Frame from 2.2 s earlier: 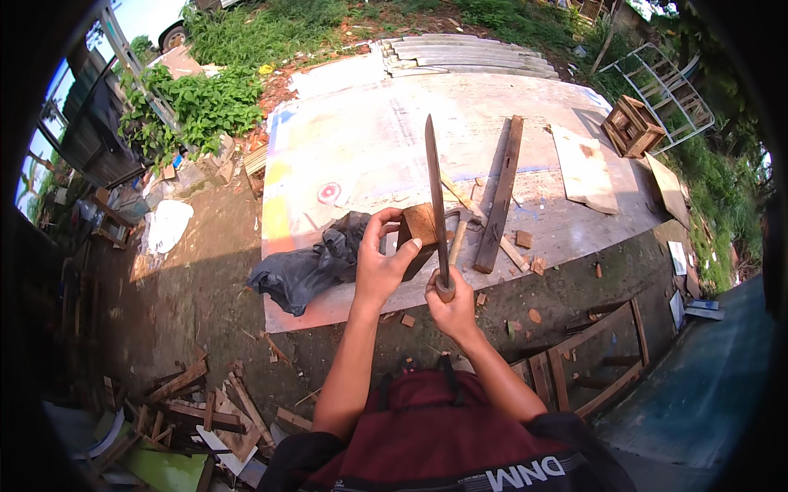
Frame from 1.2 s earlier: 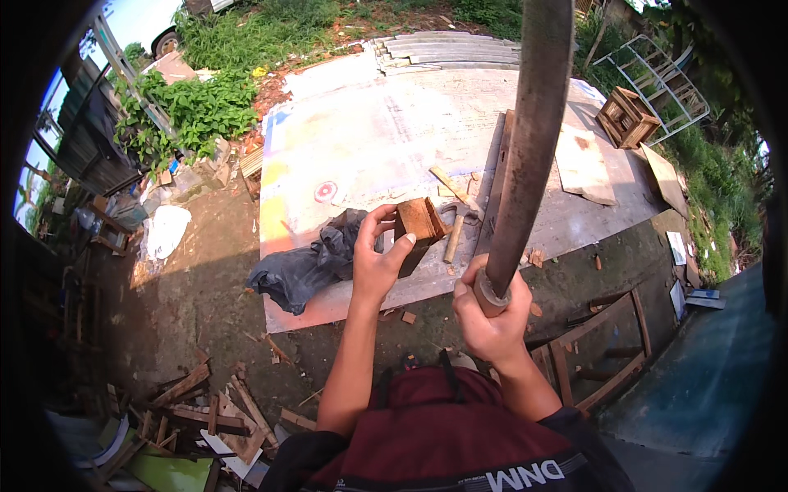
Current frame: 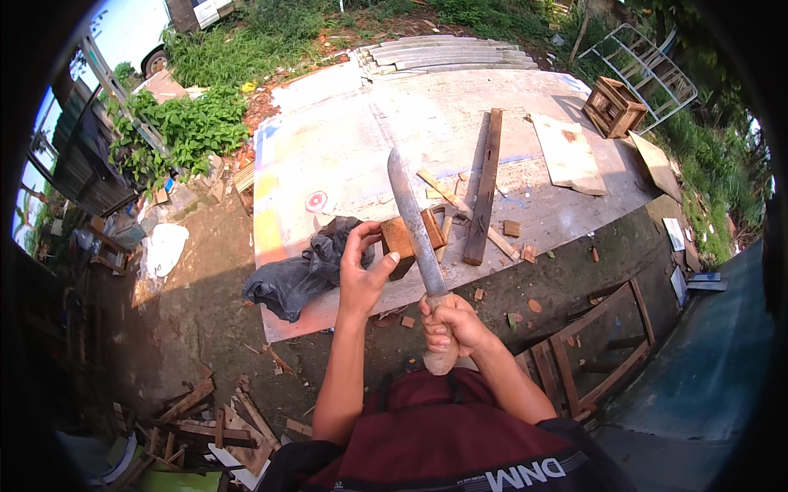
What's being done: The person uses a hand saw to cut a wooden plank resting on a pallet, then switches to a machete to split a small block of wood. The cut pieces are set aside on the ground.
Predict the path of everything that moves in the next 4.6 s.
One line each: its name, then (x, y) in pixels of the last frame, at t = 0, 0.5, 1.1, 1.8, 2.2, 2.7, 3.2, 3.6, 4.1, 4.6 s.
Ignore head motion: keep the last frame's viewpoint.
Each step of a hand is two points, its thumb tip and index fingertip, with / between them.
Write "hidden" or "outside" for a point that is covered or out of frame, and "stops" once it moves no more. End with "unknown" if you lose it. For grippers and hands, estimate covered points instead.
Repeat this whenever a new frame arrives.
machete with wooden handle: (422, 252) (400, 246) (439, 185) (487, 180) (416, 245) (389, 243) (393, 243) (416, 185) (449, 169) (409, 230)
brown wooden beam with notched end: (401, 245) (381, 267) (390, 244) (391, 241) (392, 243) (382, 250) (382, 245) (381, 243) (386, 237) (391, 236)
left hand: (396, 256)/(379, 226) (370, 284)/(349, 253) (387, 248)/(372, 224) (387, 243)/(372, 220) (387, 250)/(373, 225) (371, 260)/(357, 233) (372, 255)/(357, 228) (371, 249)/(357, 225) (379, 237)/(366, 214) (386, 238)/(370, 212)
right hand: (426, 315)/(425, 311) (416, 336)/(419, 323) (417, 306)/(423, 289) (425, 299)/(429, 288) (420, 310)/(421, 305) (402, 317)/(405, 307) (405, 311)/(411, 306) (407, 303)/(414, 292) (423, 296)/(427, 286) (419, 304)/(421, 302)

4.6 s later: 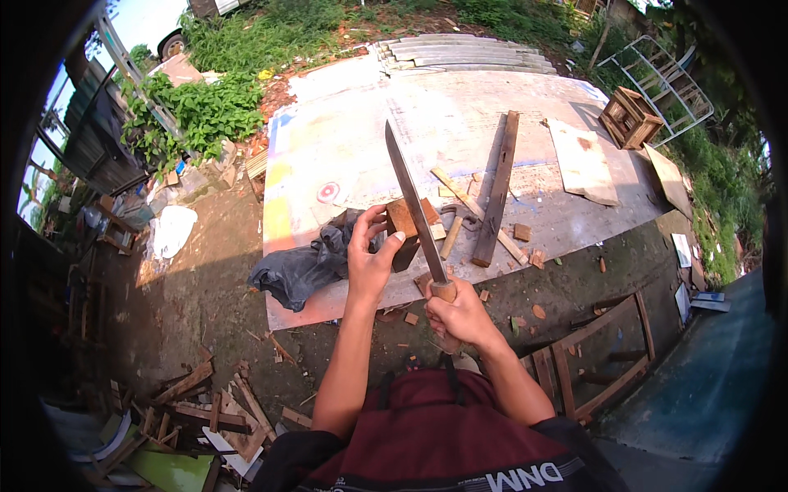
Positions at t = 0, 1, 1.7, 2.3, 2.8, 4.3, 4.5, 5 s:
machete with wooden handle: (421, 228) (410, 209) (422, 228) (434, 201) (549, 159) (430, 237) (431, 209) (438, 202)
brown wooden beam with notched end: (403, 232) (400, 229) (407, 234) (411, 221) (402, 226) (414, 244) (417, 236) (413, 233)
left hand: (398, 234)/(383, 207) (394, 231)/(383, 207) (403, 248)/(390, 219) (410, 228)/(398, 203) (394, 223)/(383, 197) (413, 258)/(402, 228) (416, 247)/(403, 219) (410, 243)/(397, 213)
right hand: (426, 303)/(429, 301) (420, 296)/(426, 283) (423, 307)/(425, 306) (418, 275)/(423, 268) (434, 275)/(438, 269) (429, 317)/(423, 310) (435, 299)/(439, 295) (437, 299)/(440, 290)

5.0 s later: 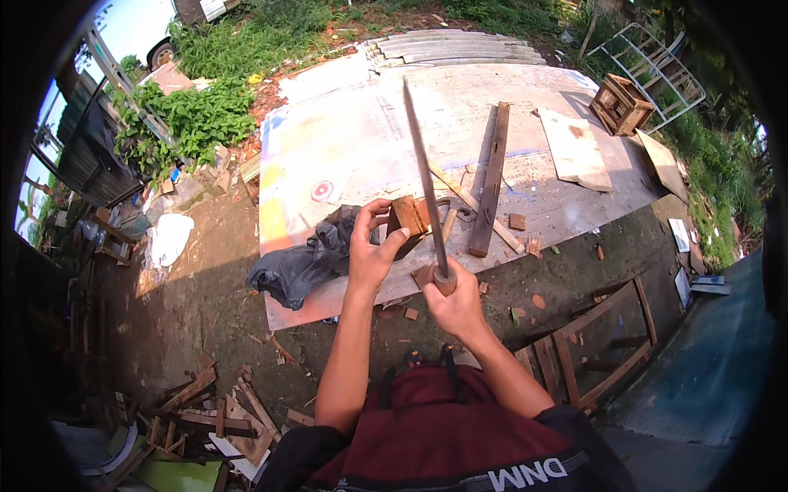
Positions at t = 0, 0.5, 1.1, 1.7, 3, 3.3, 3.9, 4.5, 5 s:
machete with wooden handle: (428, 191) (417, 209) (411, 250) (388, 248) (385, 276) (386, 286) (386, 297) (398, 298) (413, 294)
brown wooden beam with notched end: (406, 224) (401, 228) (392, 244) (384, 255) (367, 260) (353, 254) (331, 254) (336, 276) (330, 267)
left hand: (403, 233)/(389, 205) (395, 243)/(382, 215) (389, 261)/(371, 228) (377, 269)/(361, 237) (326, 278)/(319, 254) (298, 266)/(304, 245) (264, 255)/(274, 241) (275, 302)/(283, 275) (283, 233)/(296, 224)
right hand: (433, 287)/(435, 278) (421, 295)/(423, 290) (412, 316)/(411, 312) (407, 323)/(409, 316) (405, 330)/(412, 329) (415, 335)/(418, 329) (423, 342)/(430, 331) (427, 346)/(438, 336) (458, 342)/(456, 327)

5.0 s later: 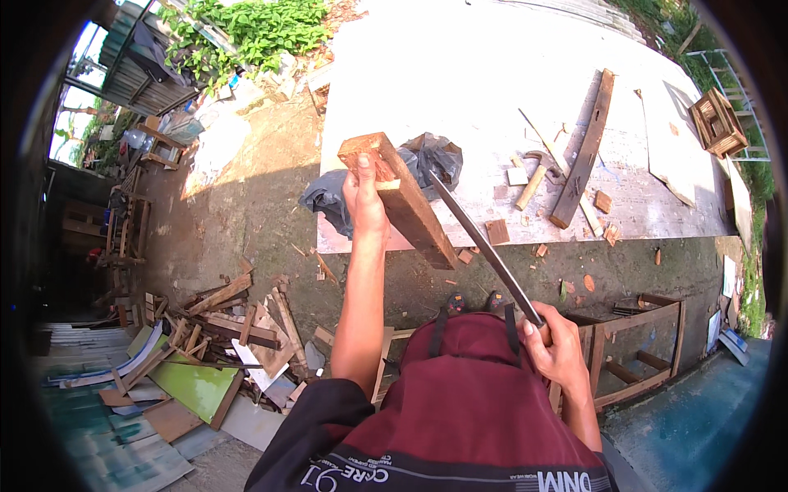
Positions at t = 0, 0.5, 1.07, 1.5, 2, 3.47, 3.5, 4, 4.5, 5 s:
machete with wooden handle: (492, 258) (507, 276) (520, 294) (521, 303) (531, 316) (536, 340) (536, 339) (532, 317) (543, 337) (540, 342)
brown wooden beam with notched end: (404, 205) (414, 226) (419, 240) (419, 251) (421, 271) (427, 307) (427, 307) (431, 296) stops
left hand: (354, 158)/(370, 147) (421, 135)/(439, 157) (435, 146)/(450, 163) (438, 161)/(452, 195) (460, 196)/(455, 229) (467, 236)/(451, 273) (467, 236)/(451, 274) (469, 228)/(455, 262) (478, 233)/(470, 258) (475, 238)/(471, 260)
right hand: (526, 327)/(528, 309) (558, 328)/(549, 304) (562, 335)/(548, 315) (562, 345)/(549, 325) (578, 353)/(567, 333) (578, 367)/(566, 351) (579, 366)/(568, 349) (588, 357)/(576, 333) (582, 360)/(567, 347) (577, 362)/(561, 352)

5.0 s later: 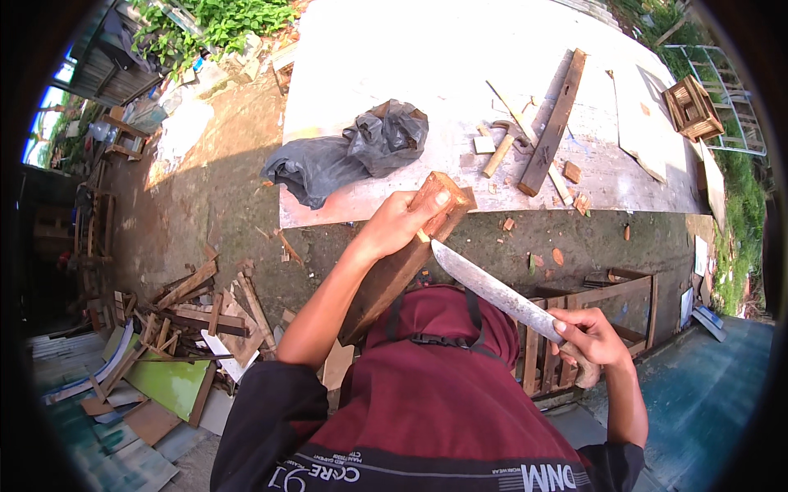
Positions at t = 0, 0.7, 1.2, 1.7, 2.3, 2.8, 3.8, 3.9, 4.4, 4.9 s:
machete with wooden handle: (517, 306) (511, 278) (523, 236) (495, 164) (523, 183) (543, 187) (518, 172) (513, 172) (502, 168) (524, 169)
brown wooden beam with notched end: (403, 258) (405, 259) (405, 191) (420, 127) (434, 102) (452, 103) (451, 106) (449, 107) (441, 108) (446, 112)
left hand: (445, 195)/(441, 221) (445, 190)/(438, 213) (414, 115)/(418, 129) (371, 55)/(385, 63) (405, 69)/(396, 58) (445, 80)/(427, 66) (428, 61)/(422, 55) (424, 60)/(418, 54) (419, 57)/(414, 55) (425, 58)/(431, 63)
right hand: (558, 326)/(540, 316) (566, 320)/(556, 295) (542, 276)/(544, 262) (512, 195)/(512, 187) (567, 199)/(545, 185) (586, 193)/(562, 186) (556, 191)/(537, 178) (550, 191)/(531, 176) (536, 185)/(520, 171) (563, 185)/(547, 172)

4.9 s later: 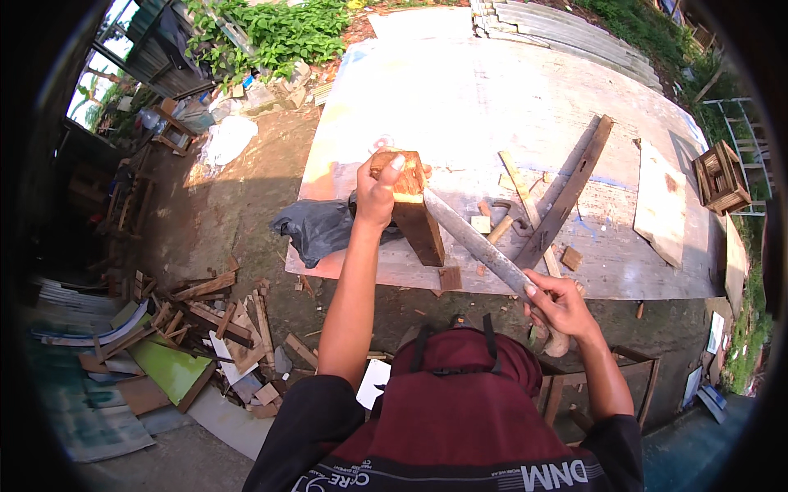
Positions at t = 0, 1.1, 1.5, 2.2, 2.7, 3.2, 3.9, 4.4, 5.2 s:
machete with wooden handle: (499, 264) (525, 252) (515, 231) (533, 226) (505, 224) (468, 229) (495, 284) hidden hidden
brown wooden beam with notched end: (412, 212) (425, 218) (421, 211) (431, 211) (414, 207) (421, 223) (427, 223) (427, 233) (424, 229)
left hand: (394, 157)/(409, 156) (429, 167)/(438, 169) (421, 154)/(430, 158) (439, 144)/(444, 147) (393, 143)/(401, 140) (408, 184)/(415, 170) (416, 185)/(421, 173) (416, 195)/(424, 184) (415, 189)/(419, 180)
right hand: (528, 290)/(517, 272) (570, 281)/(560, 262) (571, 273)/(558, 252) (593, 273)/(573, 240) (515, 260)/(521, 244) (456, 224)/(458, 212) (443, 222)/(454, 205) (434, 226)/(440, 198) (434, 225)/(441, 197)

